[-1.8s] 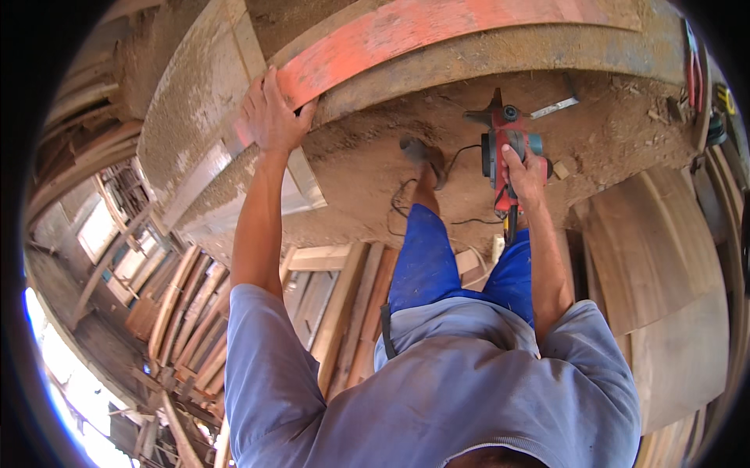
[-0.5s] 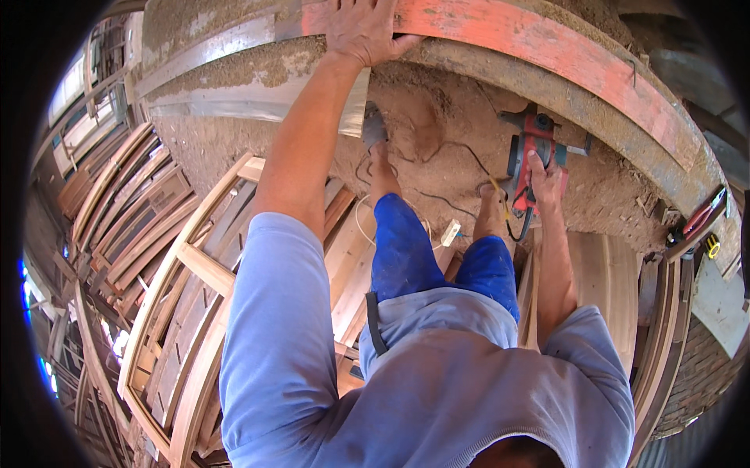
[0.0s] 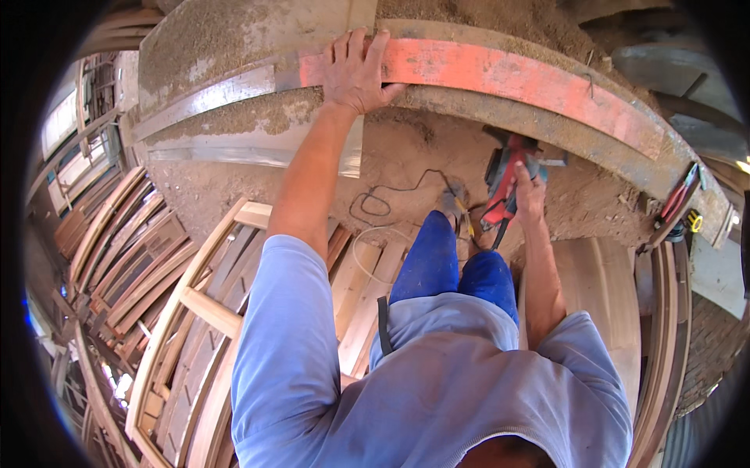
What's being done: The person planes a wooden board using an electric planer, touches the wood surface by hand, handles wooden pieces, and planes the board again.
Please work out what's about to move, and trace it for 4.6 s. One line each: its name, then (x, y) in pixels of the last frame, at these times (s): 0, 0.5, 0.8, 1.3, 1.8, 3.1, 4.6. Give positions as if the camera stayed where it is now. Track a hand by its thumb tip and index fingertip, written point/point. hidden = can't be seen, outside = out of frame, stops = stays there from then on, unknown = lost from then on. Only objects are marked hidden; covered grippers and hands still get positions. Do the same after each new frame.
red electric planer: (514, 175) (491, 169) (438, 156) (397, 191) (361, 202) (368, 173) (291, 178)
left hand: (398, 79)/(385, 31) (424, 84)/(407, 32) (367, 75)/(304, 57) (403, 226)/(406, 228) (407, 205)/(385, 205) (390, 193)/(372, 185) (309, 189)/(308, 180)
right hand: (521, 161)/(519, 169) (474, 170)/(492, 158) (424, 170)/(440, 151) (384, 209)/(407, 194) (370, 219)/(391, 213) (368, 206)/(389, 188) (285, 179)/(312, 178)

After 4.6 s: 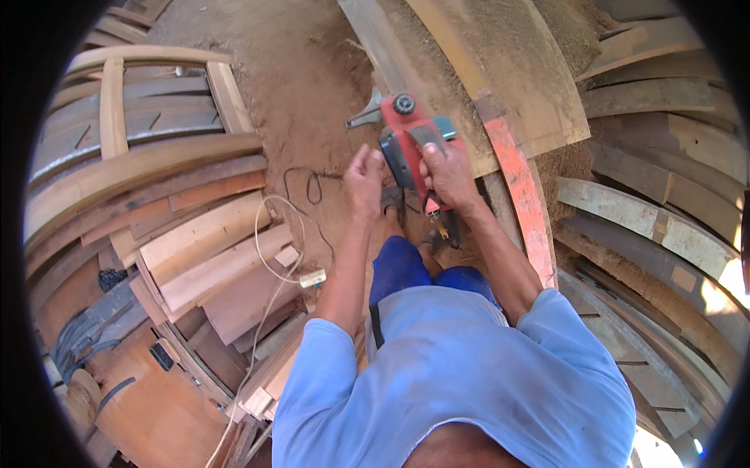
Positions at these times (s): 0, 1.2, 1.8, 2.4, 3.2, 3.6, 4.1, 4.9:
red electric planer: (417, 144) (438, 207) (419, 172) (380, 83) (424, 185) (396, 118) (360, 41) (371, 68)
left hand: (377, 150)/(373, 141) (424, 243)/(394, 221) (413, 195)/(391, 177) (371, 93)/(368, 89) (410, 206)/(400, 190) (388, 138)/(377, 126) (351, 60)/(347, 54) (345, 82)/(357, 81)
right hand: (425, 144)/(419, 160) (445, 232)/(443, 234) (419, 194)/(422, 193) (373, 75)/(384, 99) (422, 206)/(426, 205) (391, 127)/(398, 139) (352, 38)/(363, 55) (372, 67)/(374, 82)

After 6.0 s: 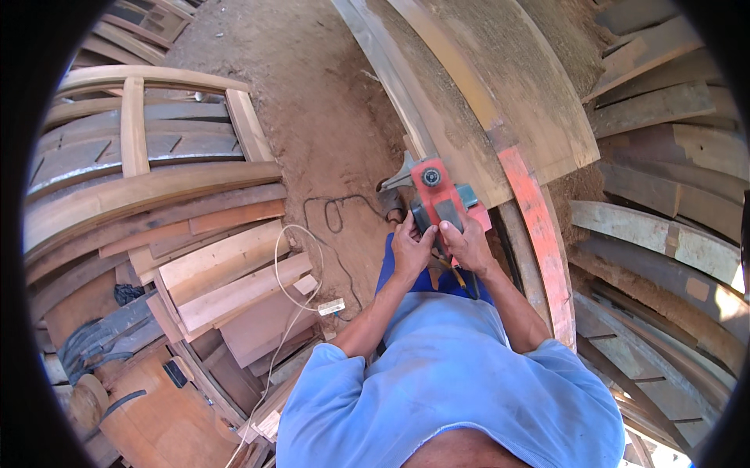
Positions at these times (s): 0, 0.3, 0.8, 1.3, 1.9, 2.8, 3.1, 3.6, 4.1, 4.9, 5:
red electric planer: (442, 205) (428, 168) (403, 109) (377, 69) (346, 21) outside outside outside outside outside outside
left hand: (429, 227)/(421, 210) (418, 191)/(410, 176) (394, 133)/(384, 121) (372, 87)/(366, 79) (341, 41)/(336, 38) outside outside outside (323, 8)/(320, 9) outside outside
right hand: (442, 224)/(444, 224) (426, 181)/(430, 191) (398, 111)/(405, 129) (370, 65)/(380, 79) (333, 10)/(346, 27) outside outside outside outside outside outside/(295, 5)

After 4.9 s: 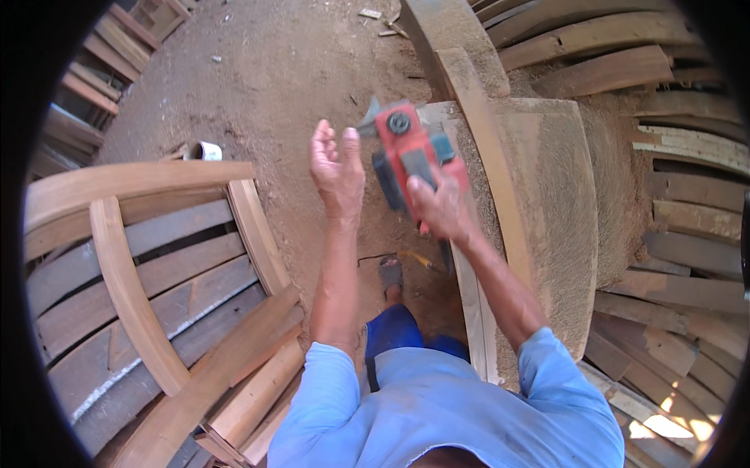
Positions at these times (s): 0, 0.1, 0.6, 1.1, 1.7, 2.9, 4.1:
red electric planer: (411, 158) (390, 205) (386, 280) (390, 276) (427, 257) (426, 130) (427, 110)
left hand: (351, 129)/(330, 124) (330, 126)/(309, 121) (447, 151)/(442, 158) (435, 171)/(434, 178) (394, 277)/(369, 255) (411, 149)/(406, 144) (411, 127)/(404, 124)
right hand: (411, 178)/(413, 182) (393, 229)/(393, 217) (382, 307)/(382, 294) (379, 299)/(384, 290) (429, 282)/(422, 283) (429, 129)/(428, 146) (417, 118)/(426, 118)

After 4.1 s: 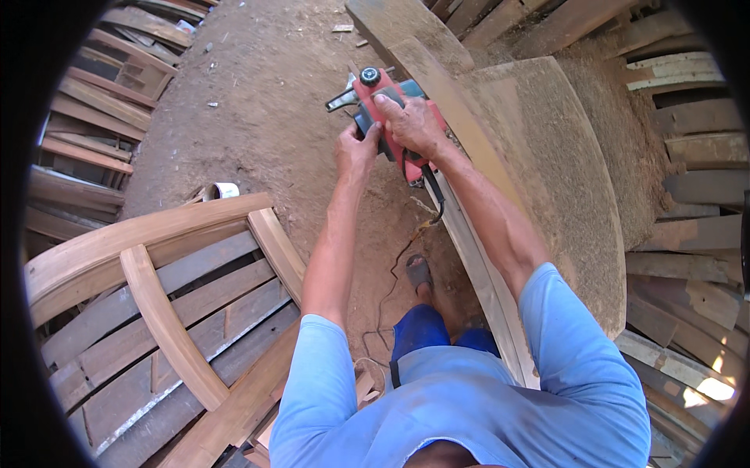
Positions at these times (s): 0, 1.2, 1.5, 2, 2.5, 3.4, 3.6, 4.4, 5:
red electric planer: (388, 108) (431, 200) (473, 288) (414, 175) (409, 276) (460, 377) (456, 375) (489, 403) (476, 400)
left hand: (380, 127)/(375, 127) (425, 222)/(414, 213) (462, 308)/(443, 290) (407, 203)/(401, 192) (381, 154)/(362, 153) (460, 264)/(458, 269) (469, 275)/(466, 276) (543, 362)/(567, 351) (554, 365)/(578, 343)
right hand: (374, 118)/(387, 115) (438, 214)/(440, 223) (478, 312)/(475, 307) (421, 191)/(426, 202) (401, 302)/(410, 293) (447, 394)/(449, 385) (443, 390)/(446, 384) (490, 403)/(487, 398) (478, 400)/(472, 396)

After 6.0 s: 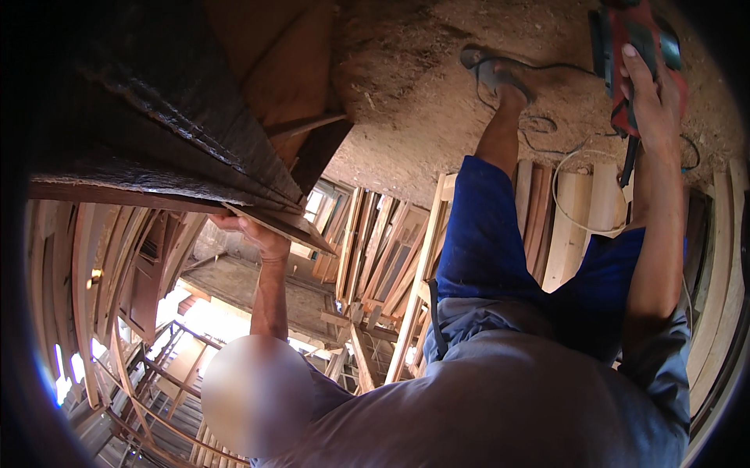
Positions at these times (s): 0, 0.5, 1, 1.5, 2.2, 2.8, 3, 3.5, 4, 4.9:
red electric planer: (636, 61) (606, 42) (488, 139) (376, 222) (324, 232) (320, 227) (320, 227) (320, 228) (384, 252) outside
left hand: (244, 218)/(213, 197) (267, 198)/(219, 195) (252, 177)/(209, 177) (355, 211)/(347, 213) (347, 229)/(361, 216) (334, 226)/(340, 218) (335, 222)/(338, 216) (337, 226)/(343, 217) (463, 210)/(470, 198) (335, 203)/(344, 188)
right hand: (625, 49)/(628, 43) (576, 40)/(587, 10) (480, 154)/(466, 114) (385, 246)/(394, 221) (323, 264)/(331, 250) (318, 252)/(322, 232) (316, 248)/(320, 236) (319, 249)/(324, 236) (384, 268)/(396, 242) (495, 19)/outside

